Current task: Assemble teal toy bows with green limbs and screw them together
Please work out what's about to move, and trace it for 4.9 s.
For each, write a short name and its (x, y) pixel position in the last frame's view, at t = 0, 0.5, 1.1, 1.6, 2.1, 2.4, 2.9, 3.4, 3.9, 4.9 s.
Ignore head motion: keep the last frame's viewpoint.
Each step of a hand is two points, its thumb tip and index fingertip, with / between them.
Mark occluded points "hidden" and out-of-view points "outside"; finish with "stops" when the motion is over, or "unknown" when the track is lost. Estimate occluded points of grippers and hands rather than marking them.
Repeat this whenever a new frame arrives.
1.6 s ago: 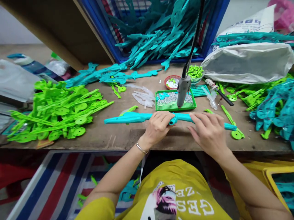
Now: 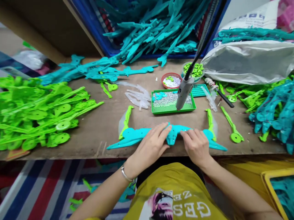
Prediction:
teal toy bow with green limbs: (172, 133) (170, 134) (156, 130) (154, 134) (155, 135) (160, 134) (160, 140) (169, 146) (173, 165) (178, 169)
small hammer with cloth-wrapped head: (217, 90) (217, 90) (217, 90) (217, 90) (217, 90) (217, 90) (217, 88) (227, 93) (250, 160) (189, 158)
left hand: (167, 142)/(173, 126) (157, 134)/(162, 125) (172, 138)/(172, 124) (179, 136)/(176, 133) (183, 144)/(186, 135) (158, 143)/(152, 122) (154, 140)/(160, 126) (159, 150)/(172, 138) (165, 168)/(177, 156) (167, 167)/(182, 159)
right hand: (184, 134)/(181, 132) (212, 132)/(216, 126) (194, 139)/(195, 129) (190, 141)/(192, 132) (191, 140)/(193, 132) (195, 137)/(196, 136) (225, 98)/(225, 93) (231, 101)/(227, 101) (256, 179)/(251, 163) unknown

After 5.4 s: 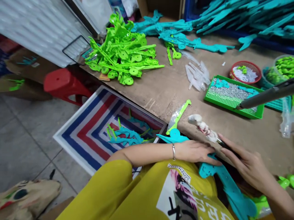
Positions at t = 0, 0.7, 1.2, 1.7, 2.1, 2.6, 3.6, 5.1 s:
teal toy bow with green limbs: (208, 162) (208, 166) (208, 140) (205, 116) (209, 115) (200, 114) (199, 118) (204, 115)
small hammer with cloth-wrapped head: (213, 136) (210, 126) outside outside stops
right hand: (224, 151)/(219, 135) (222, 136)/(218, 124) outside outside (290, 124)/(287, 121) (291, 124)/(284, 129) (207, 120)/(207, 109) (201, 122)/(194, 123)

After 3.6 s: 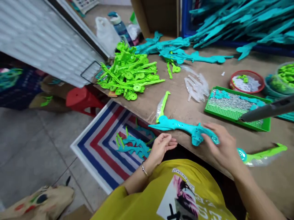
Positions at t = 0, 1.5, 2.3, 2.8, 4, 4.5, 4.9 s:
teal toy bow with green limbs: (197, 133) (205, 128) (205, 128) (204, 129) (212, 135) stops
left hand: (174, 136)/(172, 139) (173, 118)/(178, 120) (177, 127)/(182, 124) (178, 130)/(181, 126) (216, 150)/(215, 129) stops
right hand: (206, 136)/(205, 124) (199, 139)/(191, 139) (226, 70)/(222, 67) (224, 68)/(219, 67) (241, 141)/(240, 141) (237, 141)/(232, 142) (239, 142)/(237, 143)

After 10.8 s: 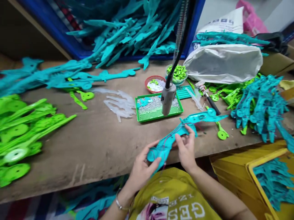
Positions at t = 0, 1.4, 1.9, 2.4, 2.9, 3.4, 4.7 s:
teal bow half with wires and LEDs: (179, 133) (163, 134) (163, 133) (160, 132) stops
left hand: (162, 155)/(159, 142) (152, 143)/(151, 128) (151, 143)/(151, 129) (146, 142)/(147, 127) (145, 144)/(145, 129) (148, 146)/(146, 130) (145, 143)/(143, 128)
right hand: (177, 134)/(185, 125) (184, 90)/(182, 89) (180, 124)/(180, 125) (186, 98)/(183, 98) (184, 89)/(184, 88) (177, 124)/(175, 125) (183, 88)/(179, 88)

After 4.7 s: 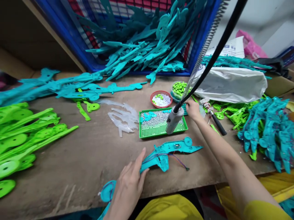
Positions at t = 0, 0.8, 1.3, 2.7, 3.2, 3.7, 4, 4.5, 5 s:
teal button-battery tray: (185, 109) (185, 109) (185, 109) (185, 109) (197, 109) (198, 128) (199, 127) (199, 127) (204, 136)
left hand: (146, 167)/(145, 149) (147, 171)/(145, 152) (148, 171)/(146, 153) (142, 169)/(145, 155) (145, 171)/(150, 159) (144, 183)/(151, 176) (149, 185)/(159, 179) (161, 183)/(174, 180) (192, 139)/(198, 131)
right hand: (188, 105)/(184, 104) (179, 144)/(178, 143) (180, 146)/(177, 146) (193, 113)/(190, 114) (202, 116)/(199, 114) (211, 132)/(205, 131) (199, 106)/(197, 105) (197, 105)/(196, 102) (207, 124)/(203, 121)

